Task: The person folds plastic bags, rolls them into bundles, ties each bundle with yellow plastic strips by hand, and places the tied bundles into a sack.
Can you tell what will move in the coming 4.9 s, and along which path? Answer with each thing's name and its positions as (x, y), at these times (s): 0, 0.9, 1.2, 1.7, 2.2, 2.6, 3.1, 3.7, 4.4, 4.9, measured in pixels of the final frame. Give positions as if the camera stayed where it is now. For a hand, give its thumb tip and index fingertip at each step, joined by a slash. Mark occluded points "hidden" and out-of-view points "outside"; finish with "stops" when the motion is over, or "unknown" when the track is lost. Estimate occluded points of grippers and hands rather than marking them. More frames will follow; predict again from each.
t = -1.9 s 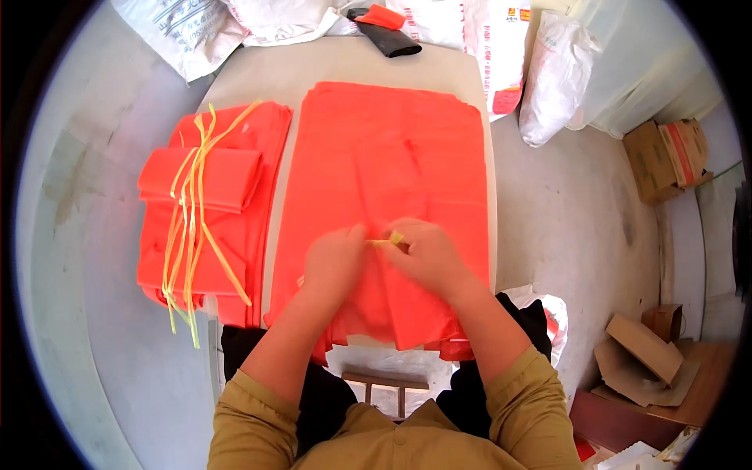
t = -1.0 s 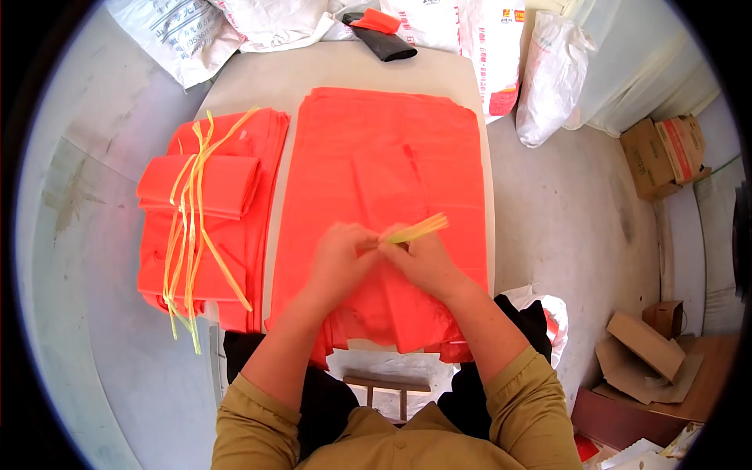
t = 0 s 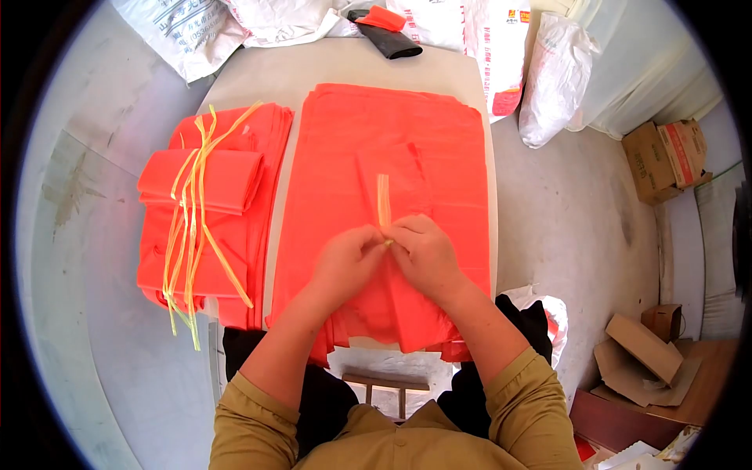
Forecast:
folded bundle of red plastic bags: (402, 244) (399, 250) (404, 251) (389, 254) (409, 246) (412, 244) (399, 242) (402, 252) (639, 349) (556, 367)
yellow plastic strip: (385, 229) (387, 246) (392, 245) (388, 241) (406, 236) (409, 234) (384, 234) (410, 229) (607, 298) (529, 365)
left hand: (383, 248)/(380, 245) (357, 237)/(358, 230) (370, 251)/(365, 229) (362, 238)/(385, 234) (395, 257)/(391, 240) (404, 280)/(386, 247) (400, 280)/(385, 243) (400, 280)/(387, 245) (385, 275)/(390, 239) (384, 277)/(392, 244)
right hand: (394, 241)/(386, 230) (405, 254)/(397, 245) (428, 241)/(437, 193) (416, 245)/(427, 195) (418, 244)/(432, 199) (422, 241)/(430, 202) (391, 243)/(387, 214) (430, 184)/(444, 166) (607, 314)/(613, 279) (527, 373)/(539, 361)

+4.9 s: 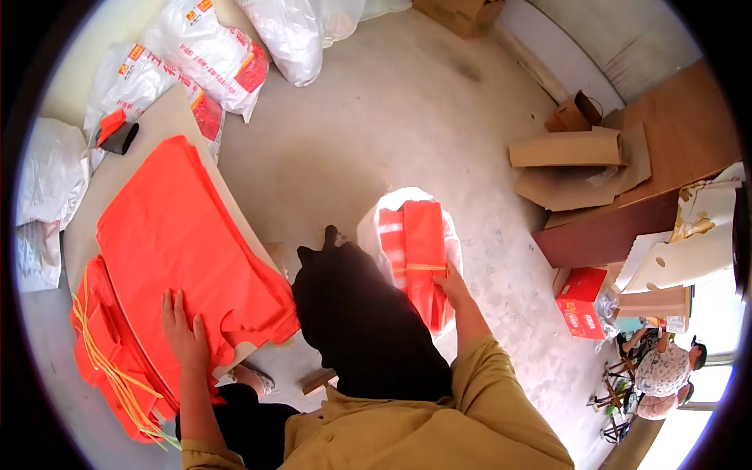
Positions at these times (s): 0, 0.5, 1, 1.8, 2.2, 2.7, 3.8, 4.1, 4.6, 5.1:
folded bundle of red plastic bags: (424, 261) (425, 256) (376, 251) stops
red plastic bag: (182, 247) (182, 247) (182, 247) (182, 247) (182, 247) (194, 255) (193, 253) (193, 253) (191, 262) (196, 259)
left hand: (194, 317)/(178, 292) (193, 316)/(178, 292) (198, 317)/(178, 294) (173, 336)/(155, 309) (161, 335)/(140, 315) (167, 340)/(158, 324) (139, 359)/(136, 350) (157, 370)/(148, 355) (175, 392)/(152, 361) (178, 390)/(163, 363)
right hand: (432, 275)/(437, 254) (424, 272)/(439, 247) (412, 246)/(421, 223) (198, 301)/(173, 286) (218, 329)/(189, 332) (193, 326)/(186, 320) (171, 301)/(180, 313) (171, 302)/(178, 313) (209, 347)/(197, 345) (220, 341)/(208, 346)

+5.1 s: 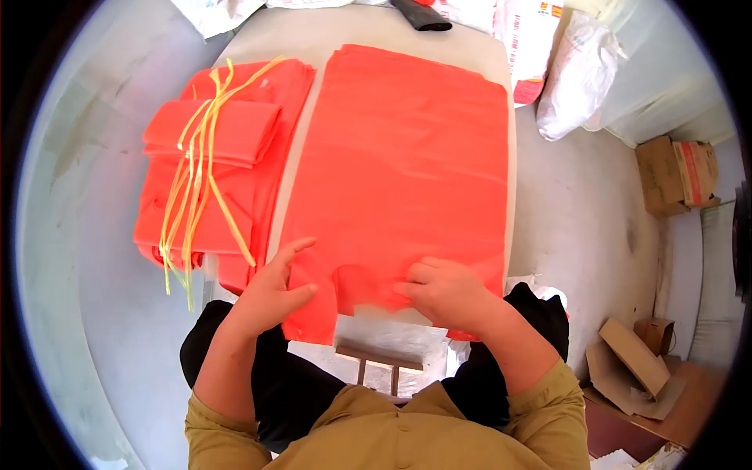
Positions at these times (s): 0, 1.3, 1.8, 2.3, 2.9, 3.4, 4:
red plastic bag: (402, 182) (418, 177) (419, 166) (417, 176) (480, 217) (553, 246) (404, 194)
left hand: (307, 292)/(310, 246) (385, 263)/(403, 241) (374, 243)/(383, 220) (343, 257)/(344, 240) (382, 299)/(390, 282) (438, 320)/(448, 308) (387, 306)/(408, 317)
right hand: (417, 296)/(400, 289) (521, 211)/(519, 193) (503, 199)/(506, 172) (499, 172)/(496, 154) (590, 221)/(581, 204) (627, 131)/(618, 119) (357, 118)/(349, 113)

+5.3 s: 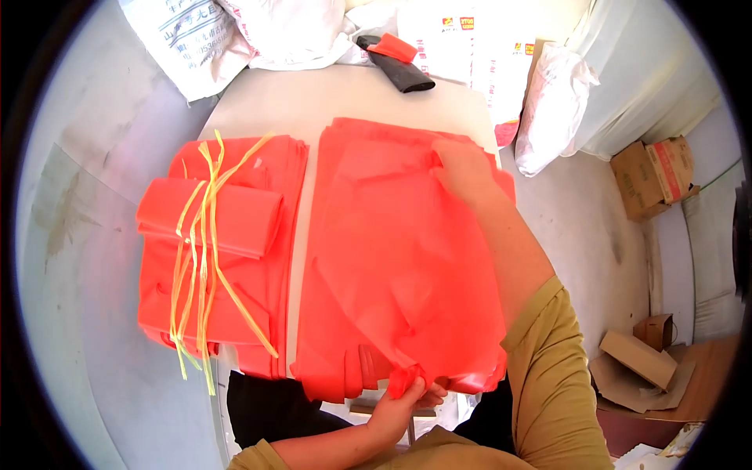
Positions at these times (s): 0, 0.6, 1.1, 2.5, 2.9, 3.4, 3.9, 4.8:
red plastic bag: (411, 253) (412, 268) (416, 273) (404, 267) (406, 267) (406, 269) (405, 271) (416, 281)
left hand: (416, 375)/(437, 384) (444, 393)/(464, 402) (377, 333)/(373, 304) (352, 322)/(346, 308) (347, 326)/(345, 306) (348, 323)/(345, 309) (336, 313)/(337, 302) (409, 367)/(413, 339)
right hand: (437, 169)/(439, 154) (429, 274)/(433, 233) (436, 304)/(444, 253) (406, 336)/(399, 309) (404, 328)/(397, 307) (399, 329)/(396, 307) (411, 322)/(399, 308) (486, 326)/(481, 316)

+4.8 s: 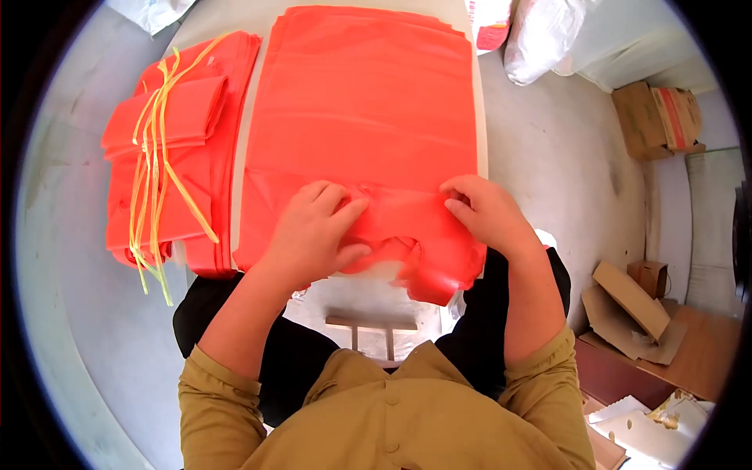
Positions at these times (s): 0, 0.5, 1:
left hand: (359, 247)/(359, 208) (376, 247)/(363, 212) (379, 242)/(365, 211)
right hand: (454, 201)/(448, 190) (471, 225)/(470, 196) (466, 264)/(476, 226)

